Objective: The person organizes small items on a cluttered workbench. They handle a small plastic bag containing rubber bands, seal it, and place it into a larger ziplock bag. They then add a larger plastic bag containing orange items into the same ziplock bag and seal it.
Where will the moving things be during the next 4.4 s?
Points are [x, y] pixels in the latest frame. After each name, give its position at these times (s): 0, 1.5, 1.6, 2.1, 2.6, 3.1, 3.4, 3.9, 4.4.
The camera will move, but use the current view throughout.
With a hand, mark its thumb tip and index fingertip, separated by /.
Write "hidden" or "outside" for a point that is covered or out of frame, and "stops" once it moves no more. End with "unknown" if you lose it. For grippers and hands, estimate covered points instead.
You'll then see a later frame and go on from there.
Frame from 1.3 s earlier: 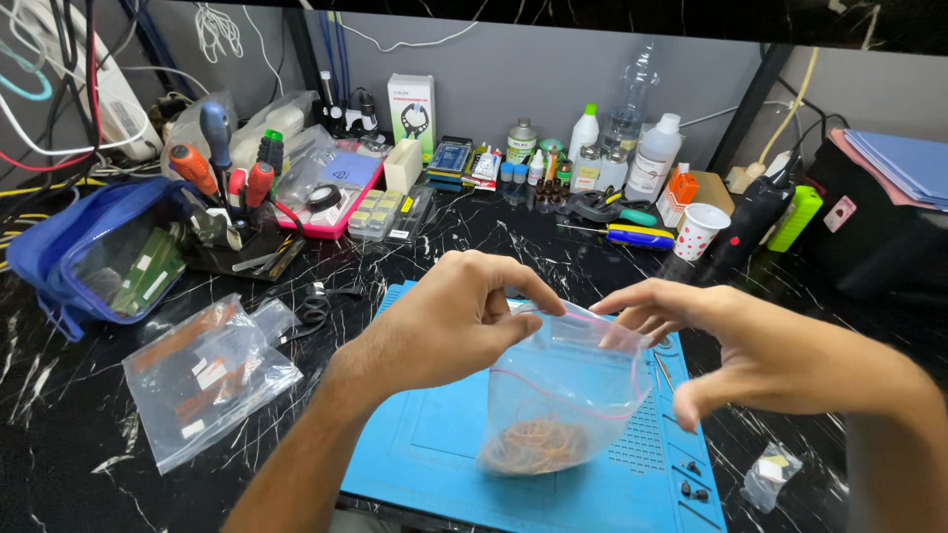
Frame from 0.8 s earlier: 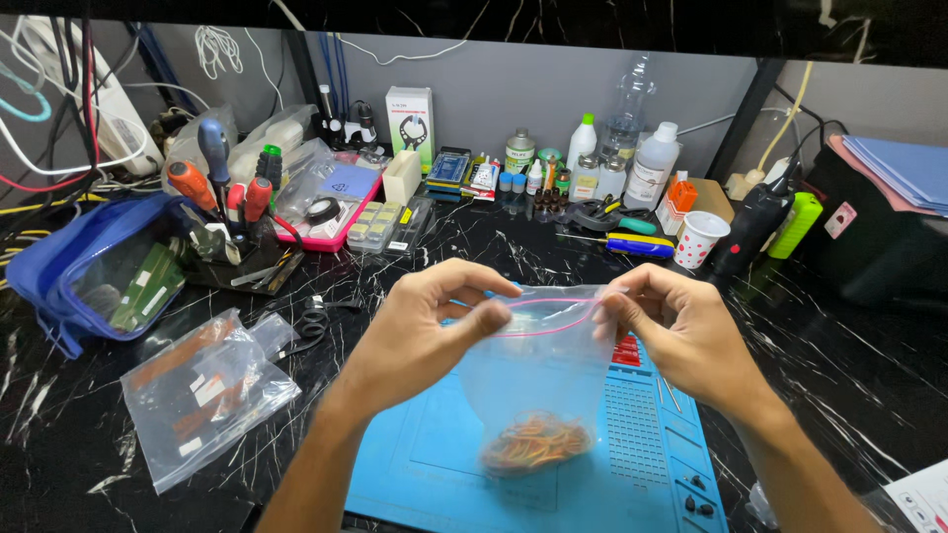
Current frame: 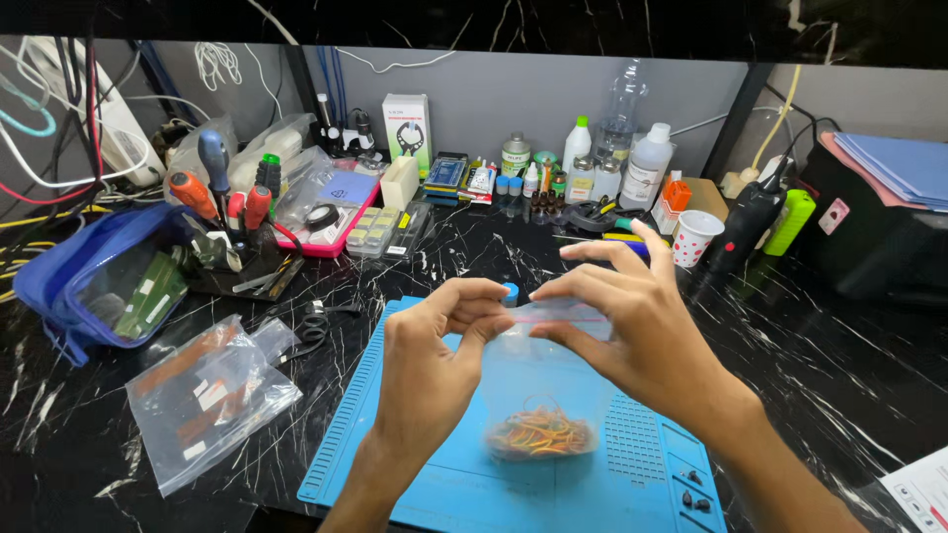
ziplock bag of rubber bands: [542, 382] [539, 389] [538, 390] [531, 388] [533, 391] [537, 403] [531, 400] [546, 397] [560, 396]
left hand: [507, 317]/[508, 294] [523, 329]/[523, 321] [521, 327]/[532, 326] [515, 328]/[514, 336] [531, 342]/[512, 355] [506, 346]/[523, 359] [503, 345]/[511, 358] [527, 344]/[541, 361] [544, 339]/[548, 347]
right hand: [533, 334]/[542, 305] [576, 326]/[560, 321] [572, 333]/[557, 329] [575, 343]/[595, 350] [560, 359]/[566, 344] [549, 361]/[555, 361] [573, 360]/[568, 360] [569, 357]/[567, 357] [588, 348]/[565, 342]

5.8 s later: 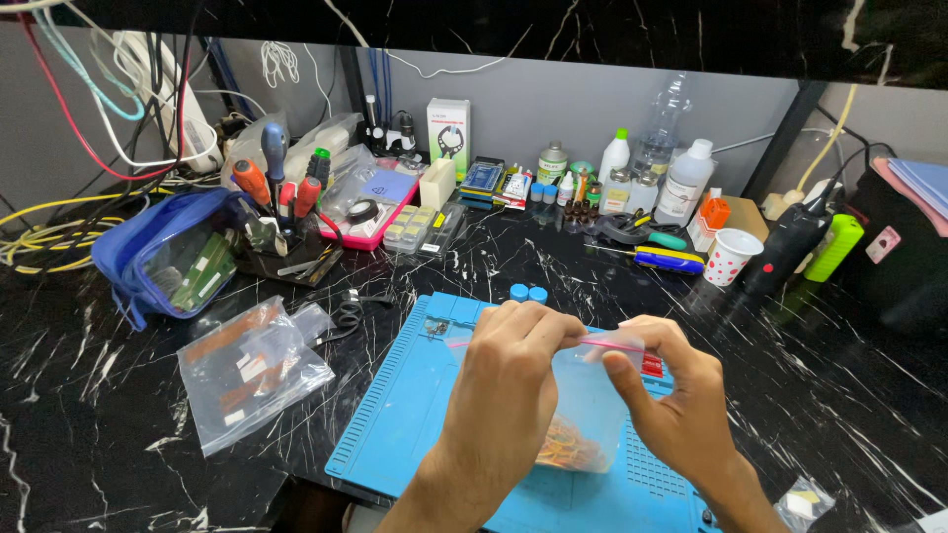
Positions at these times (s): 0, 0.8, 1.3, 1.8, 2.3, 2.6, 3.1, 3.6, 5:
left hand: [537, 360]/[583, 340] [555, 353]/[591, 344] [572, 340]/[594, 329] [549, 352]/[583, 333] [498, 355]/[548, 310] [534, 333]/[538, 310] [518, 332]/[517, 333] [526, 335]/[523, 338] [554, 352]/[551, 353]
right hand: [617, 354]/[608, 349] [609, 352]/[596, 373] [603, 345]/[587, 366] [588, 354]/[584, 355] [590, 349]/[583, 350] [598, 335]/[591, 347] [600, 349]/[614, 305] [565, 346]/[572, 350] [599, 355]/[586, 354]

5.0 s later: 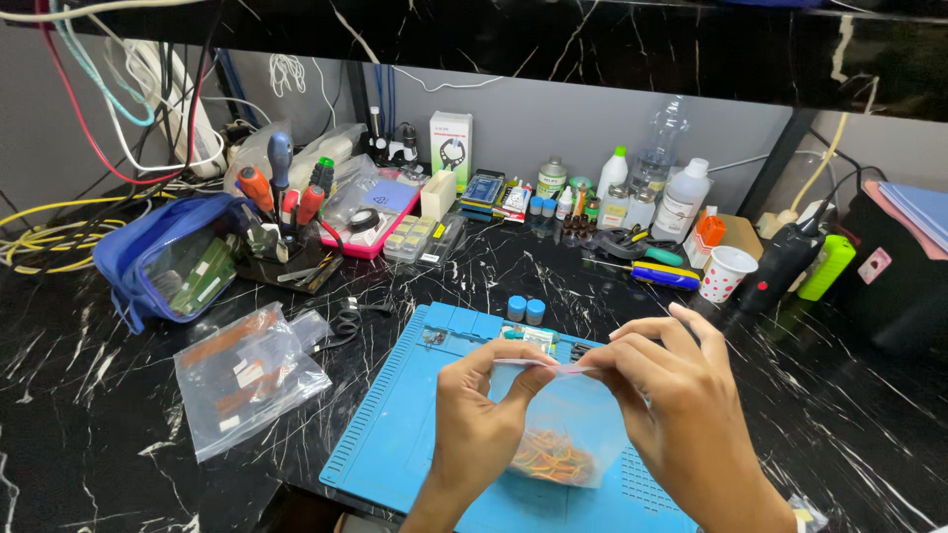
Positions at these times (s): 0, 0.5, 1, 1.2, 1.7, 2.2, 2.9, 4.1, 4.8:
ziplock bag of rubber bands: [563, 422] [557, 421] [557, 424] [556, 421] [582, 420] [589, 408] [605, 423] [560, 385] [480, 393]
left hand: [555, 365]/[552, 366] [536, 359]/[534, 356] [537, 369]/[534, 361] [527, 356]/[525, 355] [527, 371]/[573, 359] [541, 359]/[571, 355] [574, 360]/[593, 369] [531, 416]/[548, 412] [479, 372]/[477, 353]
right hand: [599, 369]/[586, 368] [601, 372]/[603, 366] [594, 373]/[597, 366] [611, 370]/[614, 363] [604, 367]/[611, 358] [625, 360]/[623, 363] [620, 376]/[608, 375] [579, 387]/[564, 360] [516, 410]/[500, 349]

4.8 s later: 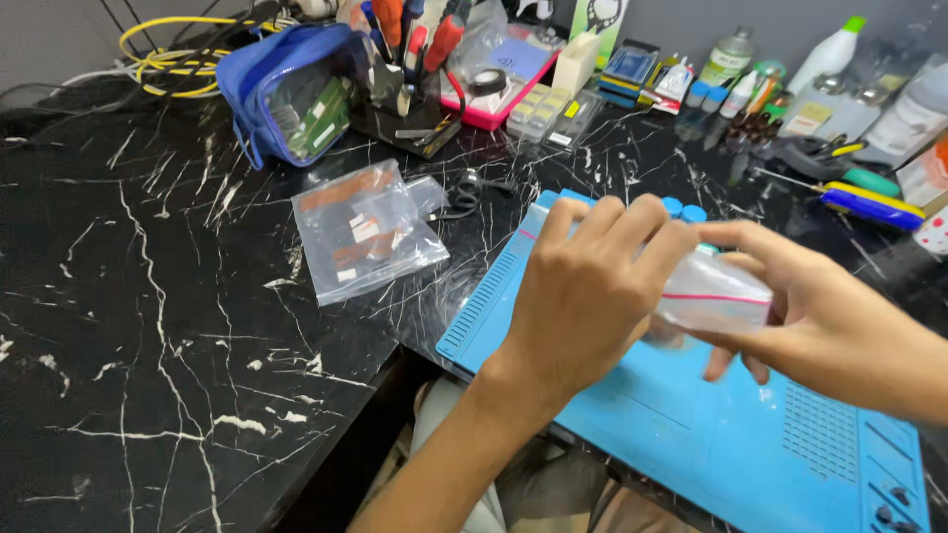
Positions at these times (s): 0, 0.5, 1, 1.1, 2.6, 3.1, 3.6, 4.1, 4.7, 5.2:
ziplock bag of rubber bands: [702, 293] [673, 112] [577, 53] [558, 41] hidden [513, 35] stops
orange-printed HDTV cable bag: [364, 231] [364, 231] [364, 231] [364, 231] [364, 231] [364, 231] [364, 231] [364, 231] [579, 226] [689, 313]
left hand: [659, 269]/[679, 242] [583, 103]/[591, 103] [556, 53]/[527, 56] [563, 55]/[525, 52] [535, 57]/[491, 50] [562, 41]/[520, 22] [585, 120]/[570, 86] [381, 278]/[367, 262] [492, 206]/[531, 226] [610, 272]/[606, 277]
right hand: [689, 325]/[672, 248] [690, 123]/[661, 108] [571, 50]/[569, 55] [556, 50]/[536, 45] unknown

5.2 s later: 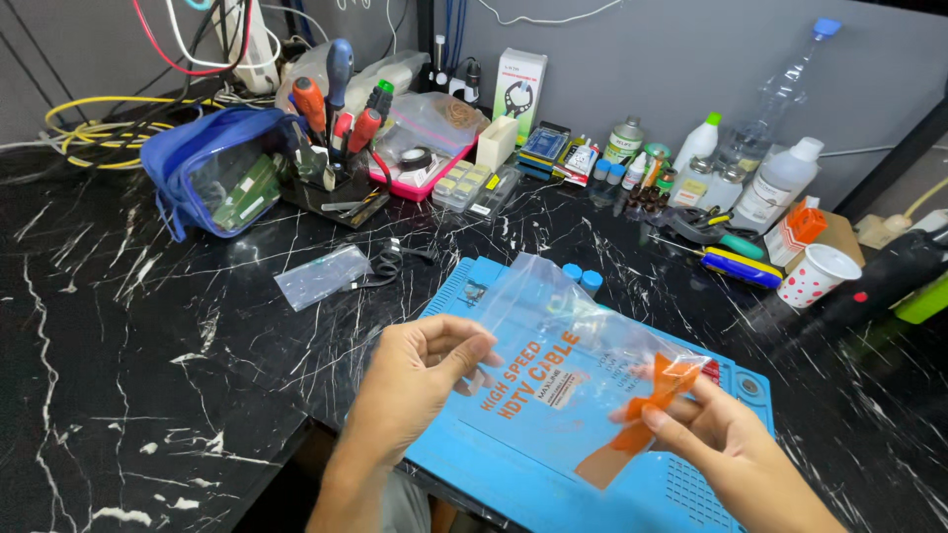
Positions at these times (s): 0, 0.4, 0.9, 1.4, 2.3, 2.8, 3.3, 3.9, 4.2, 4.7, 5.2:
orange-printed HDTV cable bag: [570, 373] [558, 426] [508, 413] [508, 413] [508, 413] [508, 413] [508, 413] [508, 413] [508, 413] [533, 416] [636, 370]
small clear bag with green recycling logo: [323, 277] [323, 277] [322, 270] [357, 278] [675, 375] [696, 412] [689, 410] [694, 409] [665, 457] stops
left hand: [493, 340]/[493, 344] [499, 358]/[494, 367] [344, 313]/[319, 271] [345, 308]/[354, 311] [624, 387]/[617, 399] outside/[714, 463] [611, 392]/[619, 390] [729, 506]/[716, 449] [593, 428]/[594, 382] [464, 364]/[470, 356] [580, 416]/[591, 422]
right hand: [651, 410]/[631, 387] [661, 411]/[679, 336] [476, 369]/[468, 339] [469, 347]/[463, 318] [672, 407]/[658, 388] [696, 391]/[691, 379] [716, 382]/[676, 362] [713, 437]/[706, 366] [719, 472]/[671, 414] [647, 472]/[631, 387] [619, 404]/[678, 309]

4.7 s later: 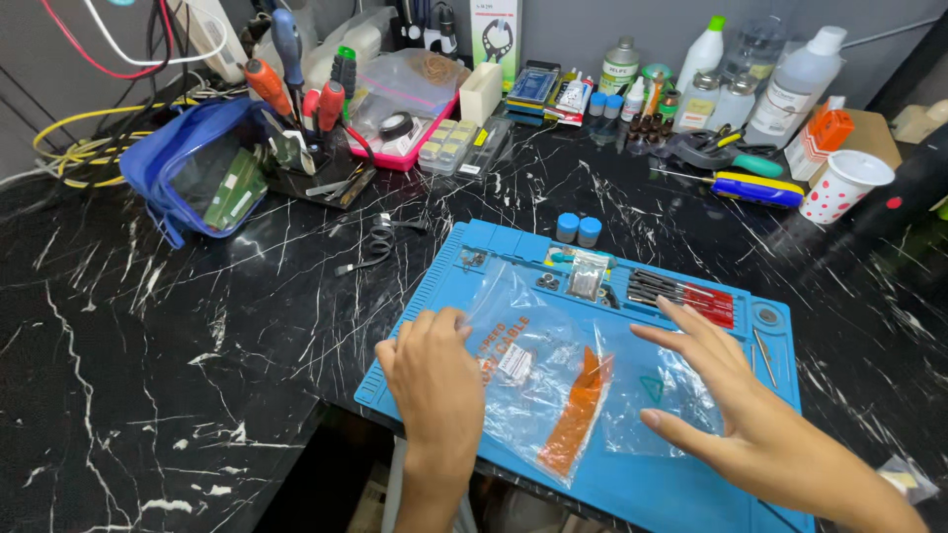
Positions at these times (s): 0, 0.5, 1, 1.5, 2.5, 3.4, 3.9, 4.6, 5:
orange-printed HDTV cable bag: [533, 373] [608, 325] [704, 354] [616, 435] [500, 384] [477, 383] stops
small clear bag with green recycling logo: [652, 397] [652, 397] [652, 397] [652, 397] [652, 397] [620, 406] [699, 384] [688, 377] [564, 365]
left hand: [459, 331]/[466, 322] [551, 379]/[563, 383] [599, 379]/[627, 362] [582, 338]/[578, 315] [478, 346]/[408, 282] [590, 355]/[585, 344] [681, 381]/[640, 311] [654, 345]/[619, 364] [529, 354]/[485, 292]
right hand: [647, 418]/[627, 334] [596, 361]/[653, 253] [715, 376]/[713, 355] [680, 376]/[691, 319] [663, 394]/[702, 378] [650, 390]/[662, 381] [764, 346]/[771, 351] [761, 458]/[753, 329] [620, 423]/[612, 348]

